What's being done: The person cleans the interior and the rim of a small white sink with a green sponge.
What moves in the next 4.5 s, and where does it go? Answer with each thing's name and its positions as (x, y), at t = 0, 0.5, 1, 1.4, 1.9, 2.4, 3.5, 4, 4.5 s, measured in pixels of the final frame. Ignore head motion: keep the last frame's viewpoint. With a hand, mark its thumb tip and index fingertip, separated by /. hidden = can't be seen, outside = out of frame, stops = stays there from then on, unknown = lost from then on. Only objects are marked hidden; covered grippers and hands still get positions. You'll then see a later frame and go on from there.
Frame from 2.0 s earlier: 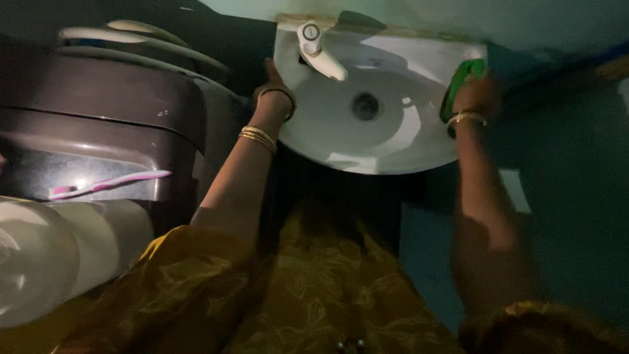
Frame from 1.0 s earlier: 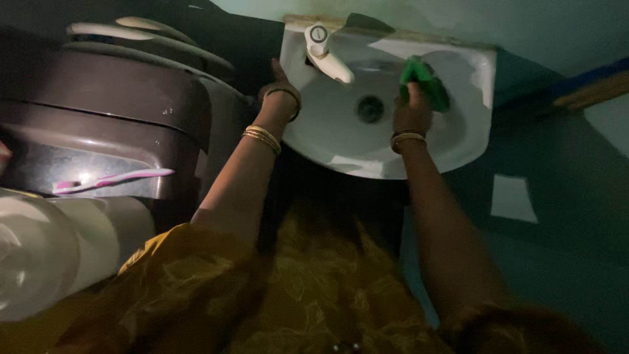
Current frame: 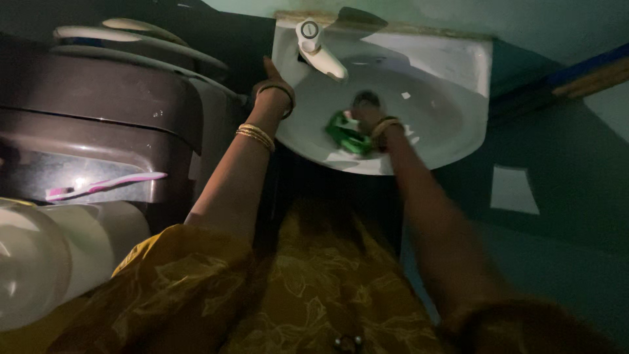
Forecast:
green scrub brush: (349, 135) (366, 104) (376, 132) (399, 141) (440, 74) (440, 110) (288, 102) (344, 145) (351, 49)
left hand: (287, 98)/(263, 65) (285, 98)/(263, 68) (284, 98)/(267, 66) (283, 94)/(262, 66) (281, 97)/(257, 60) (286, 102)/(259, 62) (262, 65)/(273, 83) (277, 84)/(264, 72) (276, 89)/(260, 65)
right hand: (362, 124)/(354, 116) (375, 106)/(382, 105) (387, 120)/(379, 115) (399, 127)/(395, 125) (444, 62)/(444, 59) (449, 90)/(448, 97) (286, 64)/(288, 52) (346, 123)/(337, 119) (353, 53)/(350, 35)

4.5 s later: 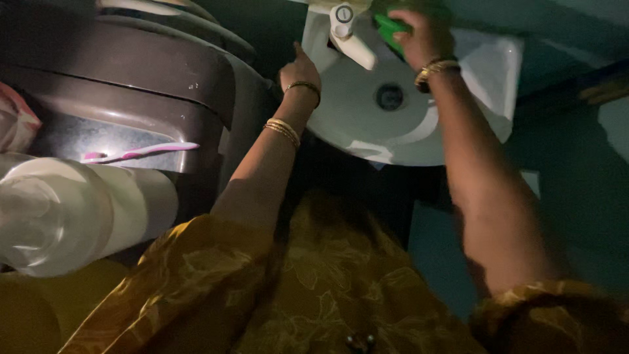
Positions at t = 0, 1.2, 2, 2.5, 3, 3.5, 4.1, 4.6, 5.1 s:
green scrub brush: (392, 31) (414, 52) (441, 62) (486, 85) (428, 65) (407, 53) (457, 79) (481, 96) (479, 66)
right hand: (395, 37)/(393, 16) (406, 70)/(409, 53) (455, 53)/(466, 39) (499, 70)/(505, 69) (416, 86)/(418, 91) (402, 73)/(404, 78) (459, 83)/(476, 76) (512, 64)/(515, 73) (459, 78)/(476, 60)

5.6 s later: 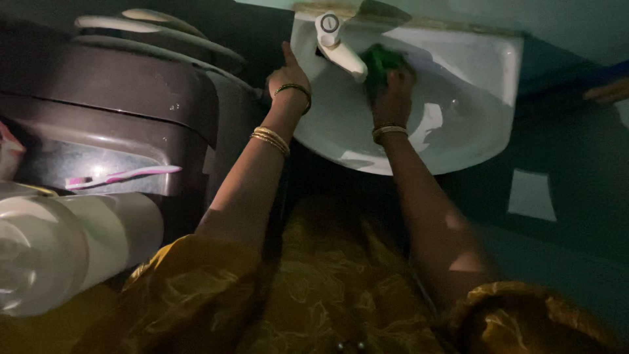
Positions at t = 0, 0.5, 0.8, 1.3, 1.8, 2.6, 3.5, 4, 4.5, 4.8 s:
green scrub brush: (384, 69) (351, 84) (337, 87) (336, 99) (341, 128) (352, 138) (411, 143) (394, 134) (408, 55) (433, 86)
left hand: (296, 82)/(280, 42) (297, 84)/(280, 44) (297, 76)/(282, 40) (297, 86)/(280, 41) (298, 83)/(280, 38) (293, 89)/(277, 45) (285, 79)/(268, 48) (286, 83)/(268, 52) (286, 72)/(264, 57) (284, 83)/(268, 49)
right hand: (375, 86)/(388, 67) (366, 88)/(367, 80) (351, 95)/(363, 85) (353, 88)/(353, 88) (342, 112)/(346, 109) (349, 124)/(349, 115) (401, 122)/(407, 122) (406, 104)/(396, 108) (405, 73)/(398, 60) (444, 73)/(447, 58)

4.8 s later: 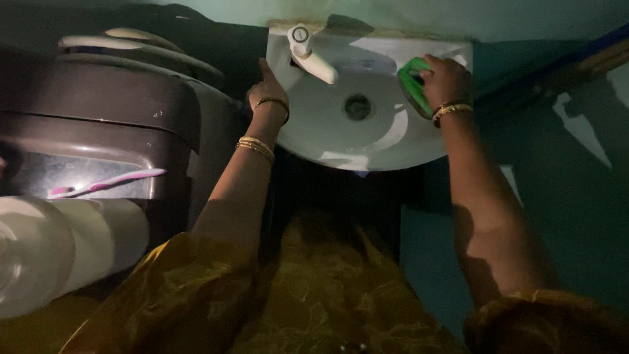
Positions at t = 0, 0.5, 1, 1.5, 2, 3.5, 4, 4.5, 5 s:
green scrub brush: (416, 86) (445, 103) (448, 114) (445, 89) (346, 53) (368, 39) (349, 46) (458, 55) (357, 52)
left hand: (274, 91)/(257, 60) (275, 90)/(255, 60) (286, 85)/(267, 58) (279, 96)/(263, 74) (282, 96)/(264, 86) (281, 94)/(263, 83) (287, 100)/(262, 85) (282, 109)/(268, 91) (289, 107)/(271, 85)
right hand: (425, 73)/(426, 59) (463, 88)/(467, 90) (463, 101)/(467, 104) (461, 68)/(466, 72) (349, 50)/(354, 34) (357, 49)/(361, 33) (342, 49)/(347, 33) (465, 40)/(473, 38) (350, 44)/(360, 33)

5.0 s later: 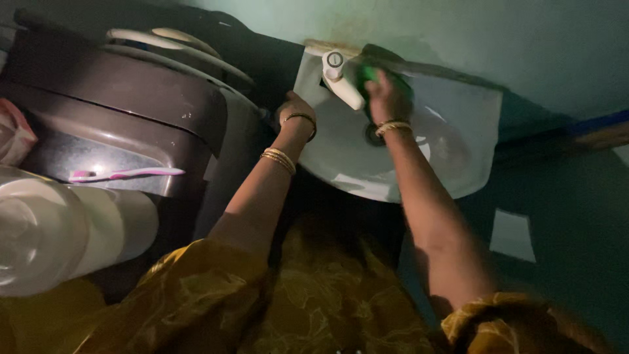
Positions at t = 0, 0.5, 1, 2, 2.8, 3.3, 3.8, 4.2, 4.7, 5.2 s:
green scrub brush: (378, 86) (423, 103) (429, 97) (439, 119) (468, 120) (388, 97) (424, 103) (479, 114) (484, 148) (472, 128)
right hand: (373, 78)/(384, 69) (431, 96)/(441, 87) (444, 87)/(456, 83) (453, 111)/(463, 102) (483, 105)/(488, 108) (379, 97)/(386, 81) (428, 99)/(436, 90) (489, 108)/(498, 109) (502, 137)/(504, 141) (480, 116)/(493, 114)

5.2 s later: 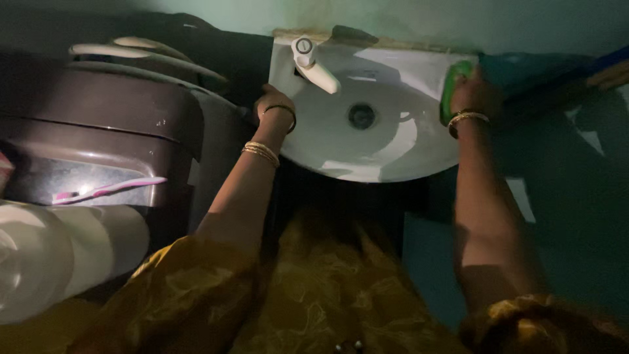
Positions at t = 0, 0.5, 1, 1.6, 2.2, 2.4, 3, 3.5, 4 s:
green scrub brush: (453, 89) (370, 71) (435, 96) (351, 135) (357, 73) (396, 64) (333, 56) (360, 75) (412, 87)
left hand: (283, 115)/(263, 90) (287, 109)/(264, 89) (286, 111)/(267, 95) (286, 112)/(263, 90) (294, 115)/(271, 93) (294, 108)/(272, 90) (288, 117)/(269, 89) (291, 113)/(267, 90) (291, 102)/(274, 87)
right hand: (459, 75)/(472, 72) (370, 72)/(378, 60) (437, 85)/(447, 84) (356, 124)/(356, 120) (361, 82)/(366, 69) (392, 63)/(399, 54) (335, 54)/(334, 45) (358, 84)/(365, 68) (394, 99)/(404, 91)

